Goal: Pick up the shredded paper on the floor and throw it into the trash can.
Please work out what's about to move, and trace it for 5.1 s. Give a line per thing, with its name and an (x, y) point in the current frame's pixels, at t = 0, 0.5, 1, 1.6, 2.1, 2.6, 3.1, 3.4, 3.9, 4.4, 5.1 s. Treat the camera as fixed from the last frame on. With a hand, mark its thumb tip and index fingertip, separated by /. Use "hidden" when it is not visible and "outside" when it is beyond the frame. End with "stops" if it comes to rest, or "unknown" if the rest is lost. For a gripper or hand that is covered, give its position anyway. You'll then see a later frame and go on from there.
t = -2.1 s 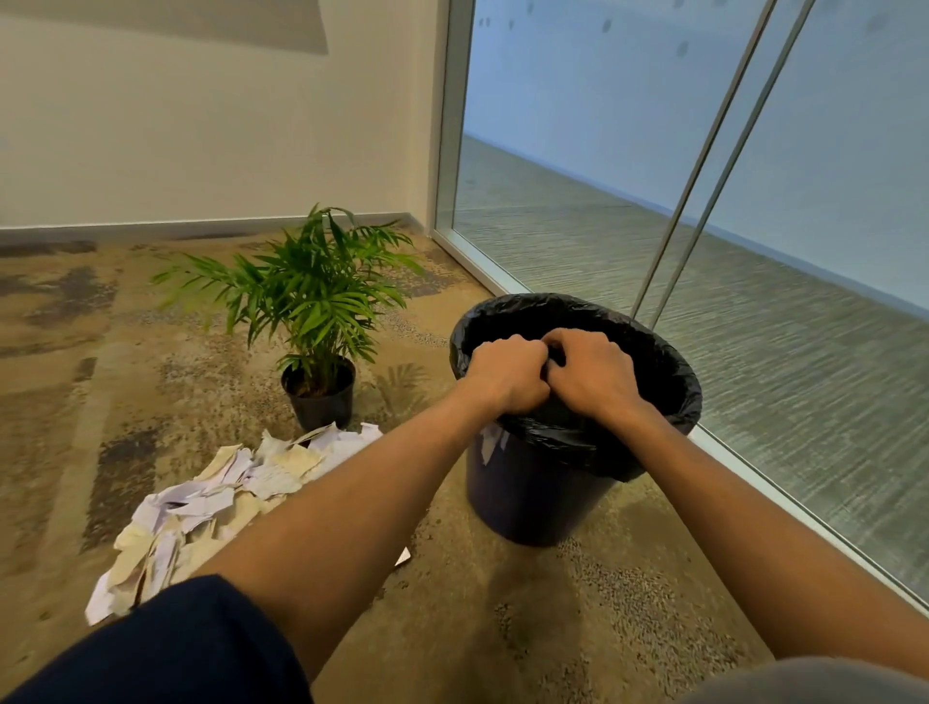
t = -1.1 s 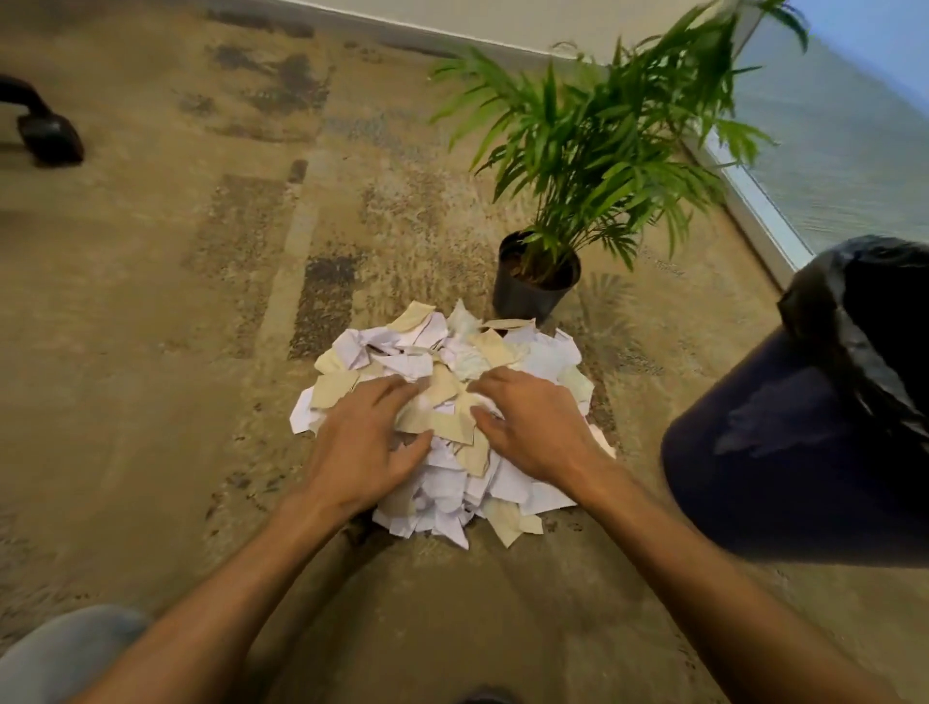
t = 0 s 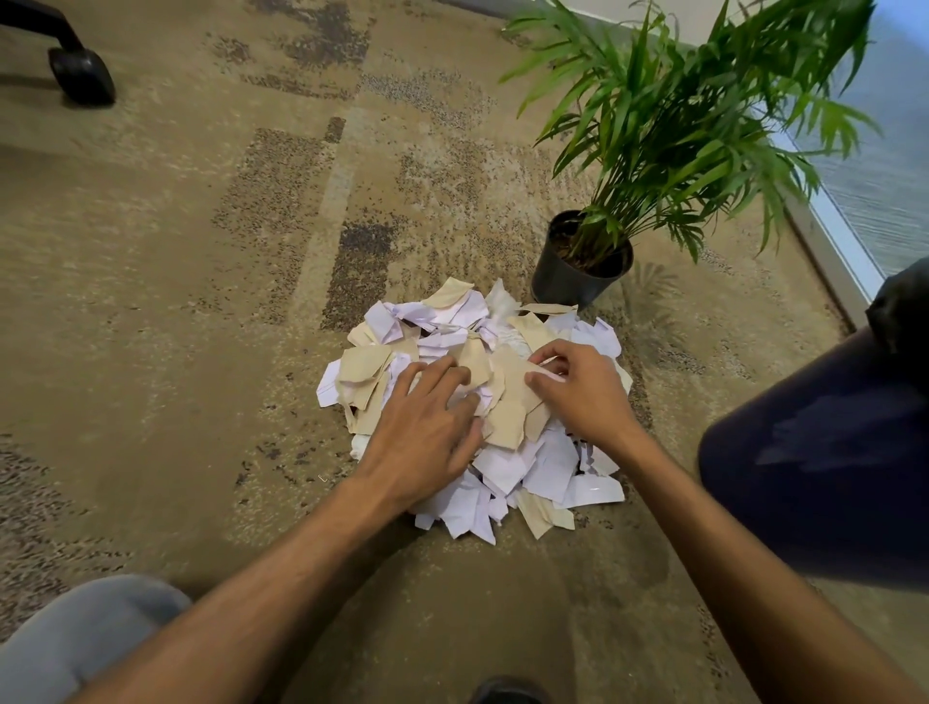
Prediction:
bunch of beige and white paper scraps: (505, 389) (523, 370) (434, 354) (427, 354) (437, 330) (398, 347) (394, 352) (401, 356) (412, 349) (509, 293) outside
left hand: (481, 418)/(470, 400) (450, 386)/(421, 340) (435, 400)/(415, 374) (403, 393)/(405, 383) (389, 345)/(391, 347) (359, 345)/(359, 330) (365, 361)/(367, 335) (363, 361)/(373, 345) (371, 349)/(380, 332) (439, 308)/(436, 283) outside
right hand: (528, 371)/(532, 360) (547, 353)/(549, 329) (453, 328)/(442, 317) (445, 349)/(420, 329) (476, 303)/(465, 299) (421, 360)/(425, 339) (432, 360)/(419, 344) (435, 351)/(427, 343) (456, 344)/(457, 347) (566, 295)/(569, 318) outside

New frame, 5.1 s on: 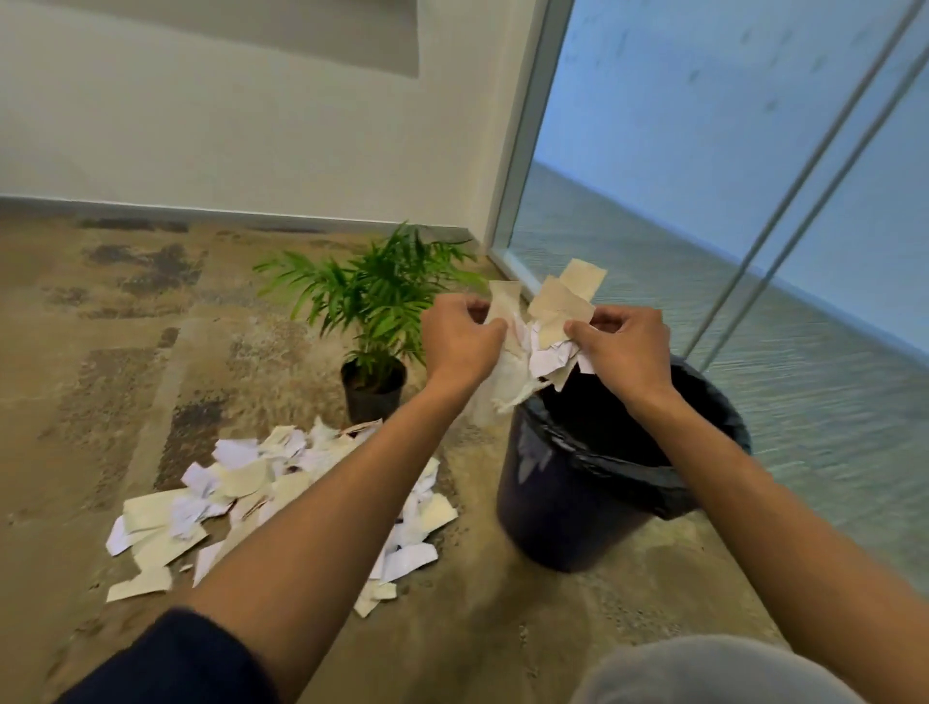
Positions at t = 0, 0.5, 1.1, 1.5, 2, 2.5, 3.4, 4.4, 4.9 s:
bunch of beige and white paper scraps: (539, 331) (615, 426) hidden hidden hidden hidden hidden hidden hidden
bunch of beige and white paper scraps: hidden hidden hidden hidden (298, 511) (298, 528) (299, 508) (277, 490) (285, 494)
left hand: (509, 324)/(511, 321) (610, 397)/(609, 385) (596, 379)/(583, 376) (378, 414)/(376, 411) (272, 503)/(264, 502) (288, 545)/(275, 521) (289, 514)/(266, 514) (235, 502)/(227, 519) (284, 522)/(269, 506)
right hand: (576, 324)/(574, 327) (628, 415)/(638, 425) (606, 370)/(600, 359) (426, 391)/(429, 389) (315, 487)/(324, 471) (328, 570)/(323, 525) (307, 504)/(344, 500) (304, 512)/(331, 494) (306, 491)/(326, 485)

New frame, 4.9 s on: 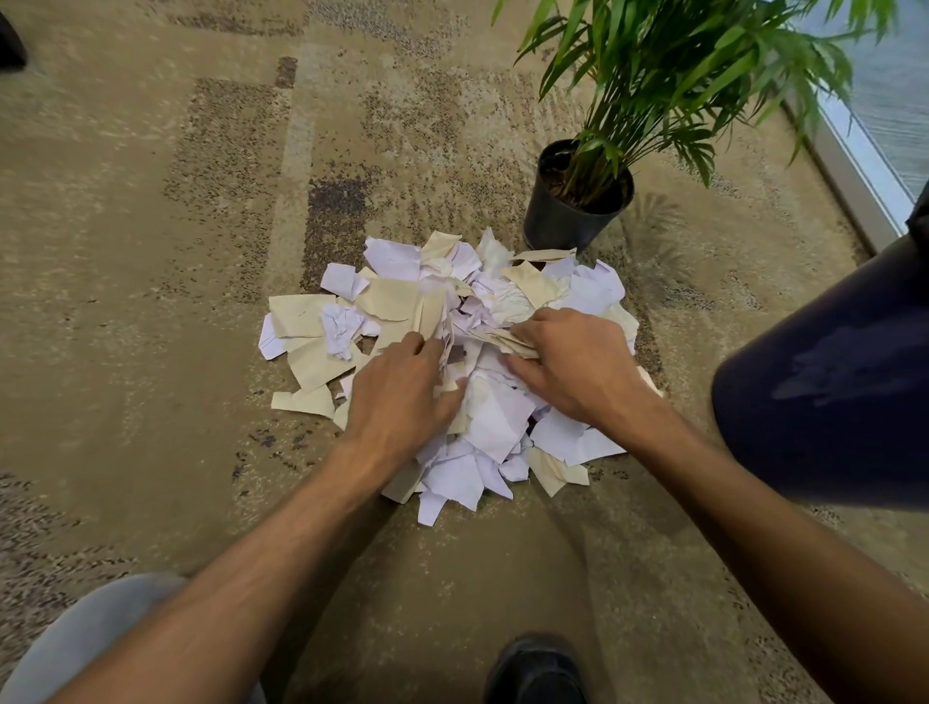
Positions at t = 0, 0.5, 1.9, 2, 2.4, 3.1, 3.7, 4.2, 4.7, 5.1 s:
bunch of beige and white paper scraps: (464, 337) (470, 339) (503, 339) (514, 329) (519, 342) outside outside hidden hidden hidden
left hand: (467, 375)/(443, 347) (453, 368)/(436, 350) (432, 347)/(413, 368) (438, 342)/(423, 355) (448, 338)/(434, 349) outside outside outside (620, 297)/(624, 271) (406, 354)/(390, 328)
right hand: (499, 343)/(515, 336) (494, 334)/(515, 332) (601, 333)/(596, 335) (607, 323)/(609, 336) (600, 345)/(599, 350) outside outside outside (795, 289)/(774, 262) (569, 350)/(555, 323)

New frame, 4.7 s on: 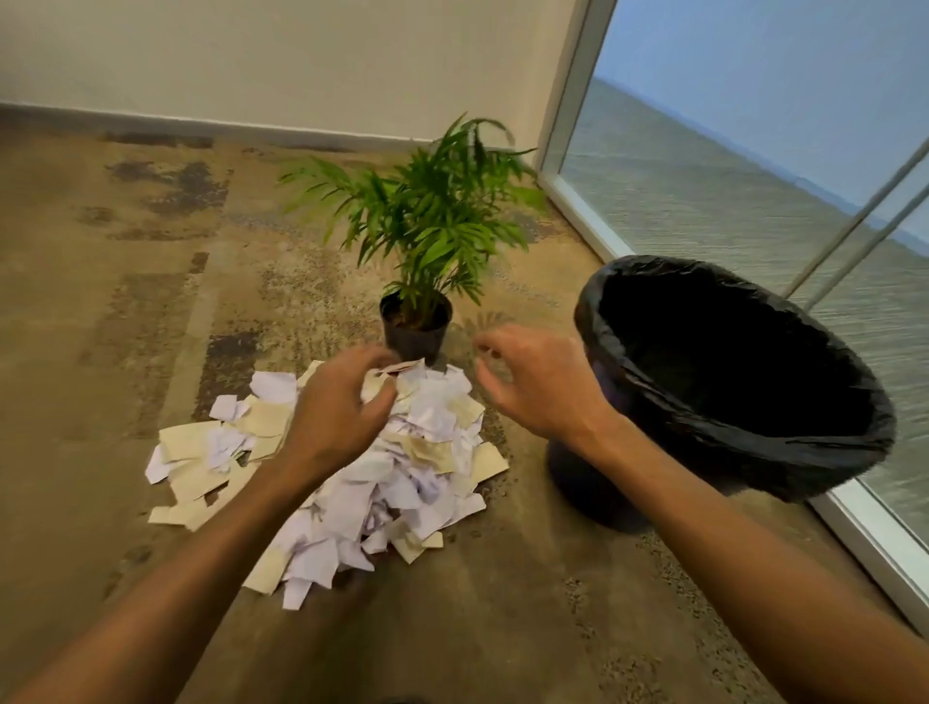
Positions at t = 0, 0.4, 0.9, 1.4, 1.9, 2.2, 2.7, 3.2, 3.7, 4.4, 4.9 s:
bunch of beige and white paper scraps: hidden hidden (291, 422) (294, 408) (267, 417) (267, 405) (234, 385) (238, 412) (256, 394) (418, 285) (717, 309)
left hand: (382, 383)/(388, 367) (265, 457)/(255, 440) (303, 446)/(267, 425) (257, 429)/(239, 452) (227, 434)/(211, 451) (214, 423)/(205, 442) (187, 417)/(186, 426) (206, 420)/(201, 433) (219, 404)/(208, 424) (384, 283)/(388, 287) (677, 279)/(663, 291)
right hand: (473, 361)/(468, 348) (378, 428)/(373, 412) (353, 473)/(360, 463) (327, 370)/(333, 377) (278, 420)/(304, 401) (299, 393)/(303, 392) (274, 355)/(285, 365) (243, 429)/(261, 406) (271, 397)/(292, 402) (450, 279)/(467, 288) (714, 295)/(719, 306)

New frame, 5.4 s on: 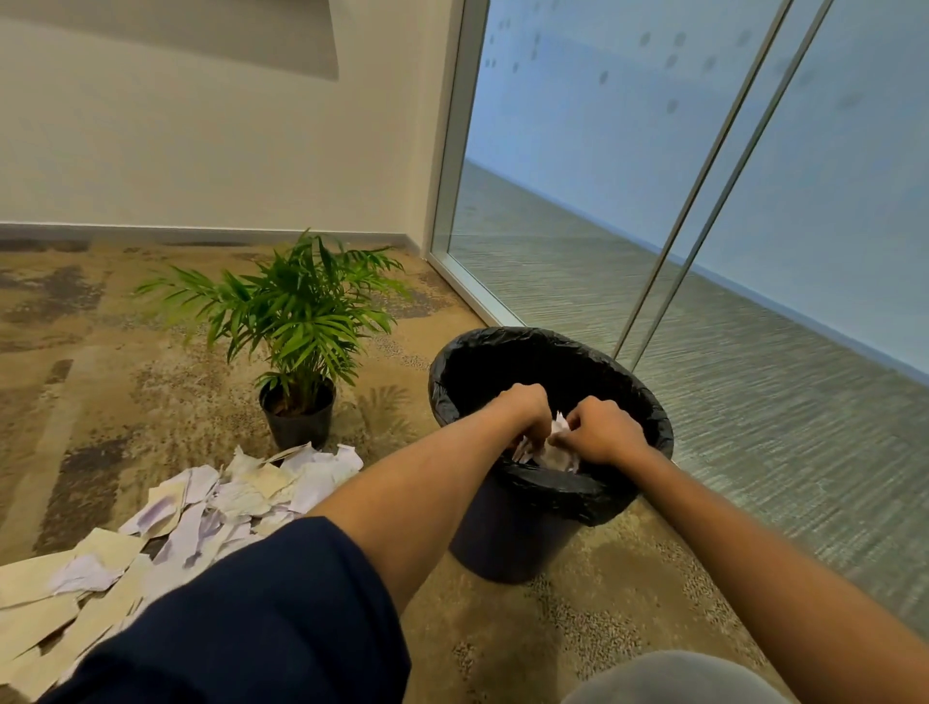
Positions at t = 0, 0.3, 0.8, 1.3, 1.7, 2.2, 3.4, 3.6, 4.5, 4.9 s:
bunch of white paper scraps: hidden hidden hidden hidden hidden hidden hidden (265, 514) (248, 504) (248, 487)
left hand: (539, 446)/(527, 423) (532, 397)/(530, 387) (312, 429)/(312, 413) (105, 555)/(43, 534) (130, 545)/(79, 535) (159, 553)/(136, 539) (190, 536)/(183, 520) (217, 546)/(193, 533) (248, 561)/(218, 544) (217, 556)/(221, 559)
right hand: (545, 435)/(567, 439) (539, 385)/(540, 369) (337, 412)/(339, 401) (223, 484)/(236, 460) (176, 493)/(202, 456) (206, 480)/(229, 452) (285, 472)/(304, 465) (258, 505)/(287, 482) (234, 501)/(263, 498) (259, 481)/(262, 475)

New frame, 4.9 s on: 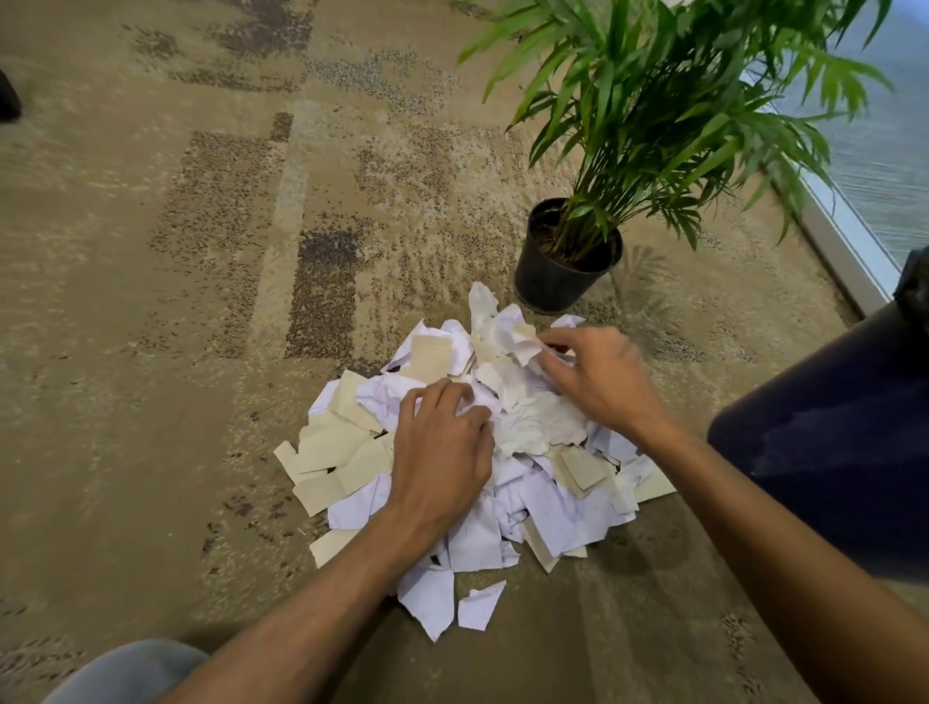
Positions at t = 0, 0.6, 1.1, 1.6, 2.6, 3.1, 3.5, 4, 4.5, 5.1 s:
bunch of white paper scraps: (520, 348) (613, 330) (558, 367) (549, 390) (557, 377) (651, 352) outside outside outside hidden
left hand: (483, 423)/(479, 423) (533, 445)/(530, 423) (448, 376)/(458, 350) (497, 456)/(464, 409) (478, 397)/(475, 386) (587, 351)/(574, 321) outside outside outside (529, 462)/(515, 422)
right hand: (535, 346)/(531, 336) (633, 334)/(633, 314) (649, 375)/(650, 378) (576, 428)/(607, 383) (631, 382)/(629, 374) (708, 364)/(707, 358) outside outside outside (624, 433)/(620, 401)

